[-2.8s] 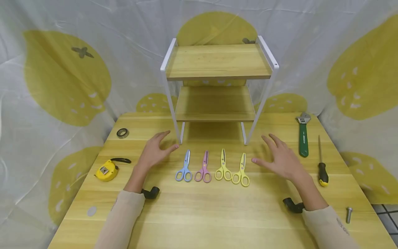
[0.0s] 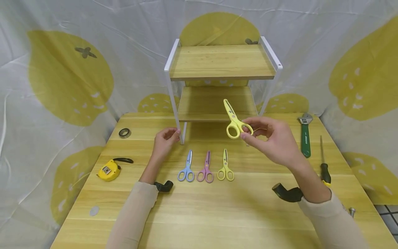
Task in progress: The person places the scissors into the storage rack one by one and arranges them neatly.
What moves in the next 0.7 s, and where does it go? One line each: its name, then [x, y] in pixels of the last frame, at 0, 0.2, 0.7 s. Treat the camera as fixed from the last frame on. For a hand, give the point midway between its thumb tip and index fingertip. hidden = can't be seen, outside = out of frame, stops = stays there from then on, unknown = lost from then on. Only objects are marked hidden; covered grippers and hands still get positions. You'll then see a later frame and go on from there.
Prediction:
yellow craft scissors: [235, 122] [231, 102] [211, 62]
right hand: [238, 131] [234, 112] [210, 67]

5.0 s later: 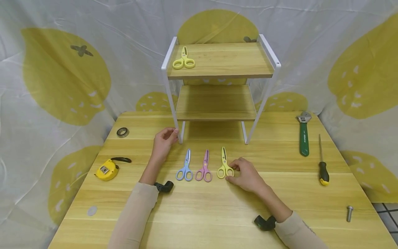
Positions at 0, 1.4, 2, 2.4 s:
yellow craft scissors: [225, 165] [226, 128] [223, 63] [219, 52]
right hand: [224, 174] [230, 137] [225, 71] [217, 54]

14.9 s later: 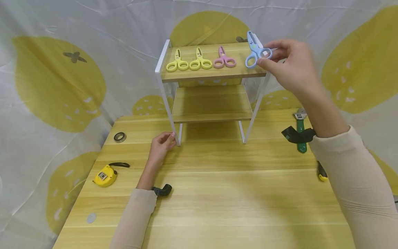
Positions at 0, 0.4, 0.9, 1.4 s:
blue craft scissors: [257, 50] [250, 51] [246, 56] [245, 57]
right hand: [257, 54] [249, 50] [247, 55] [249, 55]

